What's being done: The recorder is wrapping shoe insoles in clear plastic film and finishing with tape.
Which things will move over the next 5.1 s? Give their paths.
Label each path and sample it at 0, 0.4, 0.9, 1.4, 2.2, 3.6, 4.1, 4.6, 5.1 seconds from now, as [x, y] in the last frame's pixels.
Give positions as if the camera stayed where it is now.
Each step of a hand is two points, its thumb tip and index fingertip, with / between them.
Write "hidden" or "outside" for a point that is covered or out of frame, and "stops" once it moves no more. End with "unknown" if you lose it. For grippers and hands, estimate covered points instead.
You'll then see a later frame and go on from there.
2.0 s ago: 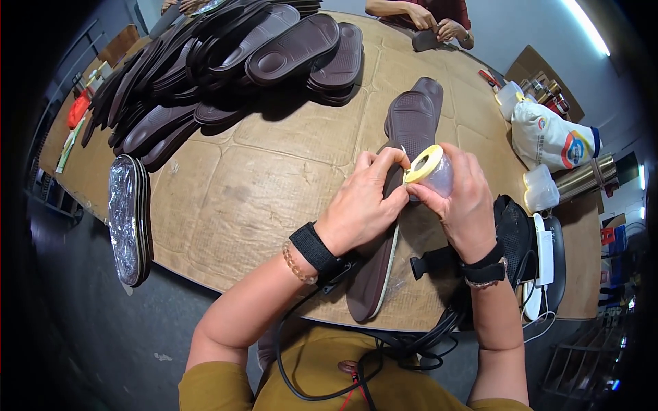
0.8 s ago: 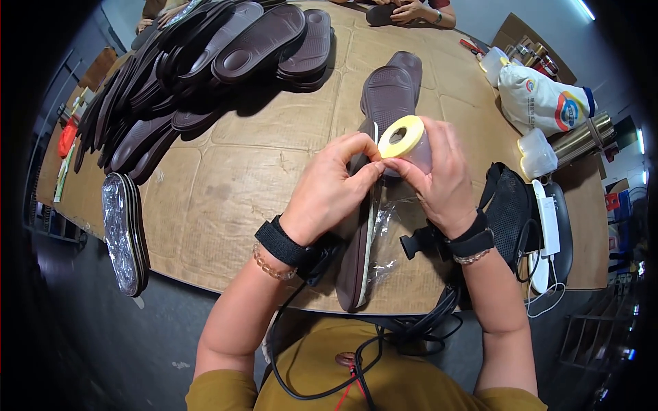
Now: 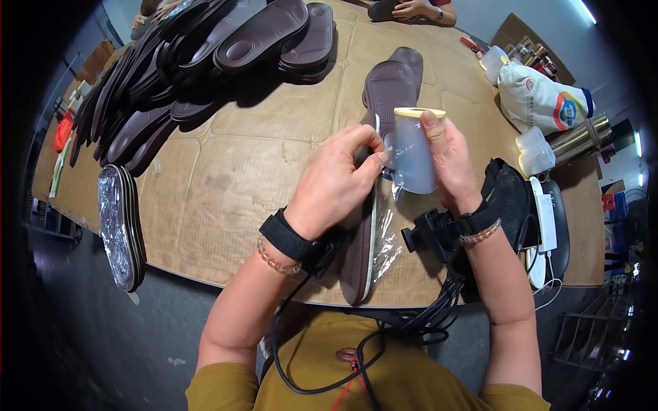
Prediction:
brown insole covered in clear film: [363, 221] [368, 210] [371, 210] [368, 206] [370, 210] [367, 207] [369, 205] stops
translucent film roll with yellow tape edge: [416, 150] [431, 156] [470, 127] [483, 139] [483, 148] [483, 138] stops
left hand: [380, 156]/[371, 155] [374, 157]/[368, 154] [375, 156]/[368, 155] [374, 156]/[366, 154] [375, 155]/[369, 152] [376, 161]/[367, 155] [385, 171]/[376, 153] [392, 187]/[384, 139] [396, 191]/[385, 132]
right hand: [427, 108]/[409, 123] [439, 121]/[437, 133] [500, 118]/[478, 118] [505, 137]/[487, 126] [484, 128]/[477, 132] [391, 164]/[391, 140] [390, 154]/[396, 146] [397, 154]/[403, 144] [392, 150]/[400, 144]

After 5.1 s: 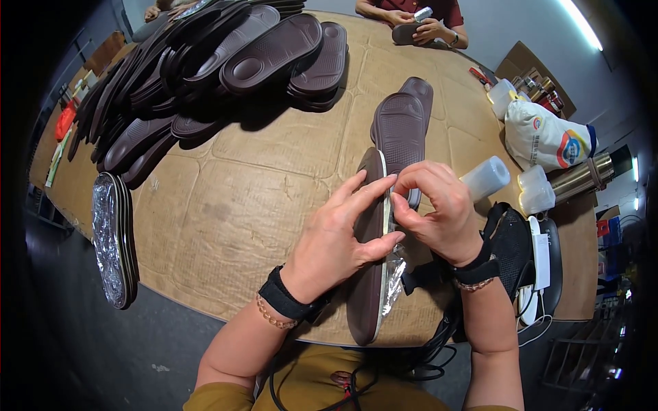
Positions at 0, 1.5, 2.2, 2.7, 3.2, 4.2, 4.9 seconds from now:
brown insole covered in clear film: [372, 250] [374, 248] [375, 250] [367, 252] [354, 266] [320, 321] [325, 314]
left hand: [397, 238]/[391, 177] [391, 237]/[388, 172] [385, 231]/[383, 166] [377, 199]/[366, 164] [358, 158]/[351, 152] [244, 319]/[209, 300] [320, 337]/[340, 331]
right hand: [397, 197]/[405, 191] [394, 189]/[398, 187] [383, 195]/[413, 186] [358, 359]/[404, 351] [350, 359]/[390, 352] [422, 331]/[426, 315] [417, 321]/[418, 301]

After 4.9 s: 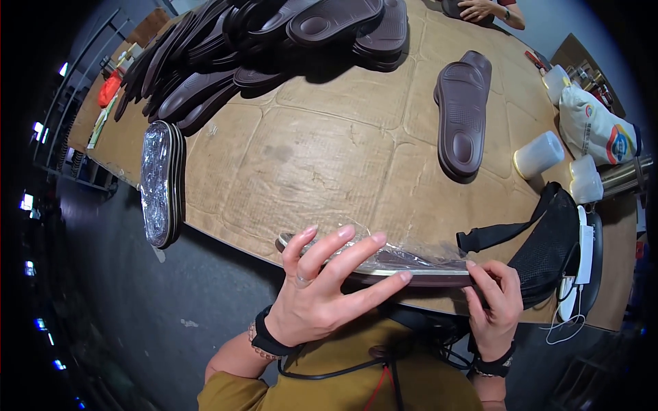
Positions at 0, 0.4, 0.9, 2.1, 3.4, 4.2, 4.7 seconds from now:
brown insole covered in clear film: [378, 265] [380, 262] [389, 261] [383, 246] [391, 262] [376, 268] [378, 240]
left hand: [370, 288]/[393, 282] [343, 280]/[366, 271] [336, 272]/[338, 261] [341, 273]/[324, 261] [374, 280]/[307, 179] [311, 295]/[269, 218] [271, 258]/[261, 236]
right hand: [466, 288]/[472, 263] [469, 285]/[474, 262] [401, 302]/[386, 263] [401, 287]/[393, 254] [433, 290]/[437, 267] [435, 292]/[435, 276] [429, 295]/[432, 284]

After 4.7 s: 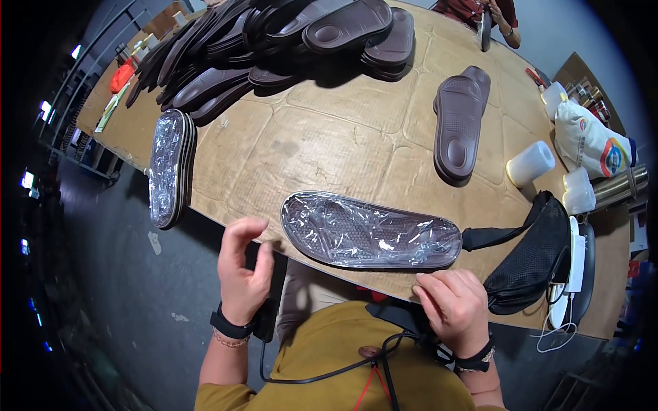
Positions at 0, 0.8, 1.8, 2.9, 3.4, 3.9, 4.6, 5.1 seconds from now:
left hand: [270, 247]/[262, 224] [267, 369]/[263, 369] [305, 307]/[301, 307] [246, 319]/[245, 324] [340, 240]/[354, 217] [400, 356]/[388, 320] [351, 227]/[350, 216] [363, 242]/[379, 211]
right hand: [419, 290]/[422, 277] [388, 304]/[391, 289] [427, 316]/[424, 311] [432, 296]/[430, 277] outside [487, 323]/[496, 306] [429, 265]/[436, 253] [436, 259]/[443, 253]

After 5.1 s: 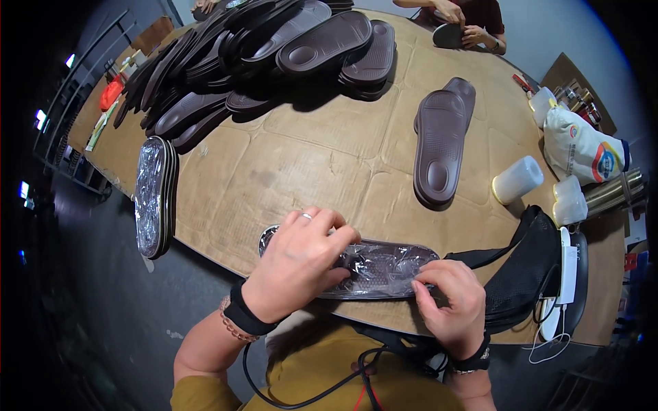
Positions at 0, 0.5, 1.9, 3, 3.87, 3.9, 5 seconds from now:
left hand: [341, 272]/[354, 242] [372, 259]/[371, 251] [327, 253]/[328, 250] [333, 250]/[334, 247] [282, 237]/[294, 219] [282, 237]/[295, 220] [279, 231]/[292, 218]
right hand: [416, 286]/[421, 281] [369, 307]/[372, 272] [389, 291]/[388, 254] [333, 312]/[354, 290] [340, 270]/[345, 256] [340, 271]/[344, 255] [340, 292]/[335, 281]

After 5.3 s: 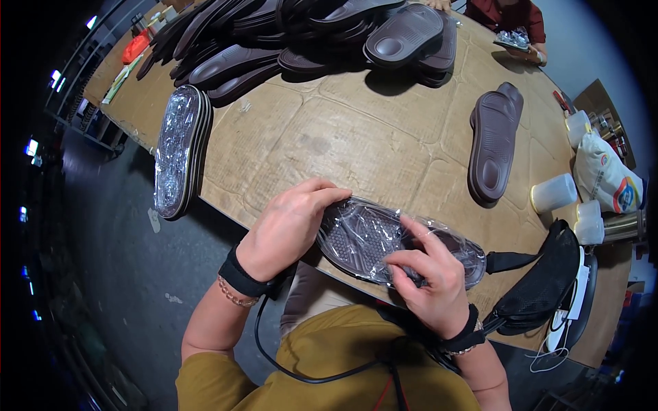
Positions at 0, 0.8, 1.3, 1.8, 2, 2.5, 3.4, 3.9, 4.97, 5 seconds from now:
brown insole covered in clear film: [397, 247] [394, 246] [393, 243] [393, 244] [394, 242] [399, 249] [404, 247] [401, 247] [411, 254] [410, 254]
left hand: [325, 205]/[342, 192] [321, 247]/[322, 196] [322, 248]/[321, 197] [325, 245]/[319, 196] [325, 244]/[320, 195] [332, 239]/[349, 191] [451, 268]/[433, 260] [465, 257]/[450, 265] [455, 275]/[457, 274] [450, 275]/[455, 273]
right hand: [396, 266]/[394, 256] [391, 258]/[396, 242] [388, 263]/[386, 256] [396, 263]/[397, 245] [387, 285]/[393, 253] [394, 298]/[409, 268] [454, 297]/[493, 255] [445, 294]/[477, 248] [474, 268]/[479, 269] [474, 269]/[479, 270]

